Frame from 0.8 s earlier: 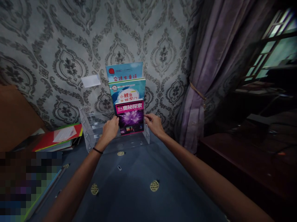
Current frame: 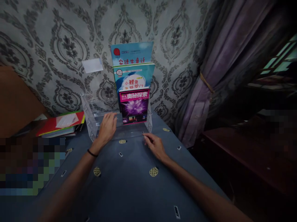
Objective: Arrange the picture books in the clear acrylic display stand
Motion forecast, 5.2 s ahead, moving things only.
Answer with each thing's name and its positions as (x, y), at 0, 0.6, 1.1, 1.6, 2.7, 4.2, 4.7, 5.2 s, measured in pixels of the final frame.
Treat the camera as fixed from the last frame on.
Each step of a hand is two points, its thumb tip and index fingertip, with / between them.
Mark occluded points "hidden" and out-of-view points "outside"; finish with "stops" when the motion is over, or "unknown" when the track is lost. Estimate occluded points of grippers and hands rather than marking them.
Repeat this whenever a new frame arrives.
blue Earth book with black back cover: (26, 157) (26, 157) (26, 157) (26, 157) outside (98, 184) (99, 183) (89, 196)
left hand: (115, 118)/(118, 115) (121, 115)/(121, 110) (121, 116)/(123, 109) (117, 122)/(118, 114) (44, 170)/(40, 165) (107, 169)/(120, 159) (109, 166)/(120, 157) (84, 208)/(103, 198)
right hand: (144, 137)/(140, 136) (143, 141)/(139, 139) (143, 140)/(139, 140) (143, 140)/(139, 139) (139, 145)/(139, 143) (140, 145)/(137, 143) (138, 147)/(135, 146) (118, 175)/(111, 169)

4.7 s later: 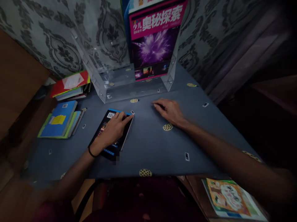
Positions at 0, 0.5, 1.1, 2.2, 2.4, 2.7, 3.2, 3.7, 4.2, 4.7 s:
blue Earth book with black back cover: (111, 134) (104, 142) (100, 143) (112, 137) (112, 134) (112, 131) (115, 126) (120, 123) (114, 122) (103, 123)
left hand: (123, 122)/(133, 115) (106, 149)/(120, 144) (111, 156)/(116, 147) (115, 150)/(116, 145) (118, 151)/(116, 145) (118, 139)/(122, 132) (130, 114)/(126, 110) (129, 112)/(126, 110) (130, 114)/(132, 107) (108, 111)/(112, 110)
right hand: (154, 105)/(149, 104) (132, 129)/(125, 125) (131, 126)/(124, 120) (129, 121)/(124, 115) (130, 121)/(124, 115) (131, 119)/(125, 116) (136, 113)/(132, 113) (136, 113)/(132, 114) (136, 114)/(130, 112) (130, 116)/(125, 112)

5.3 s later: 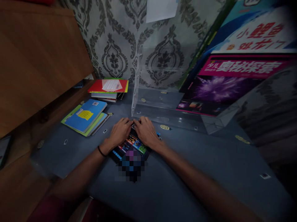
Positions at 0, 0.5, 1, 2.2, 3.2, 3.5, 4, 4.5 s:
left hand: (130, 126)/(133, 123) (130, 126)/(134, 121) (130, 128)/(136, 122) (147, 134)/(159, 134) (143, 140)/(159, 139) (136, 147)/(155, 147) (128, 159)/(146, 162) (118, 183)/(134, 185)
right hand: (134, 125)/(132, 121) (136, 126)/(135, 121) (144, 130)/(141, 126) (166, 136)/(160, 135) (162, 139)/(155, 137) (159, 141)/(152, 138) (157, 144)/(150, 140) (147, 158)/(141, 152)

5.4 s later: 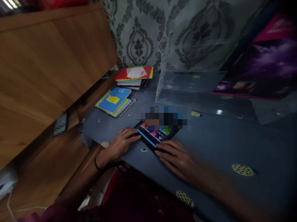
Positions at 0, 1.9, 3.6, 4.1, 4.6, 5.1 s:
blue Earth book with black back cover: (159, 128) (152, 132) (182, 142) (161, 137) (162, 143) (158, 137)
left hand: (132, 140)/(142, 138) (138, 127)/(137, 127) (142, 139)/(164, 137) (142, 117)/(152, 114) (140, 115)/(143, 113) (143, 113)/(147, 112)

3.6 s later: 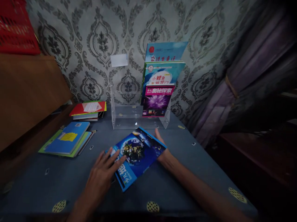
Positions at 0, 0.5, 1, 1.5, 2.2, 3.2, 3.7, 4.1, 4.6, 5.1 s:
blue Earth book with black back cover: (135, 155) (123, 158) (125, 164) (120, 160) (122, 160) (122, 161) (121, 160) stops
left hand: (107, 168)/(124, 157) (104, 146)/(112, 140) (101, 144)/(104, 142) (104, 142)/(107, 140) (103, 145)/(108, 142) (107, 145)/(109, 143) (121, 151)/(122, 141) (128, 152)/(130, 143) (131, 159)/(136, 151) (134, 174)/(142, 163)
right hand: (152, 126)/(139, 134) (140, 144)/(138, 143) (139, 158)/(136, 153) (132, 166)/(128, 158) (102, 158)/(104, 144) (121, 143)/(119, 138) (130, 129)/(124, 130) stops

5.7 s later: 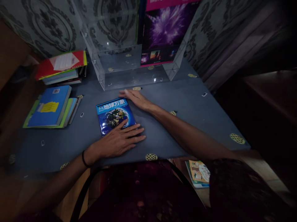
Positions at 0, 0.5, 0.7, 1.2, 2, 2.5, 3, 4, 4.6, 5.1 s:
left hand: (135, 145)/(147, 138) (132, 140)/(141, 131) (110, 117)/(118, 110) (99, 111)/(104, 107) (97, 114)/(104, 107) (96, 114)/(104, 107) (97, 114)/(104, 107) (93, 113)/(100, 110) stops
right hand: (124, 89)/(117, 93) (119, 102)/(114, 100) (120, 105)/(114, 101) (113, 116)/(107, 113) (113, 158)/(103, 156) (118, 159)/(107, 154) (130, 142)/(118, 132) (110, 109)/(106, 104) (98, 114)/(100, 109) (102, 110)/(101, 109)

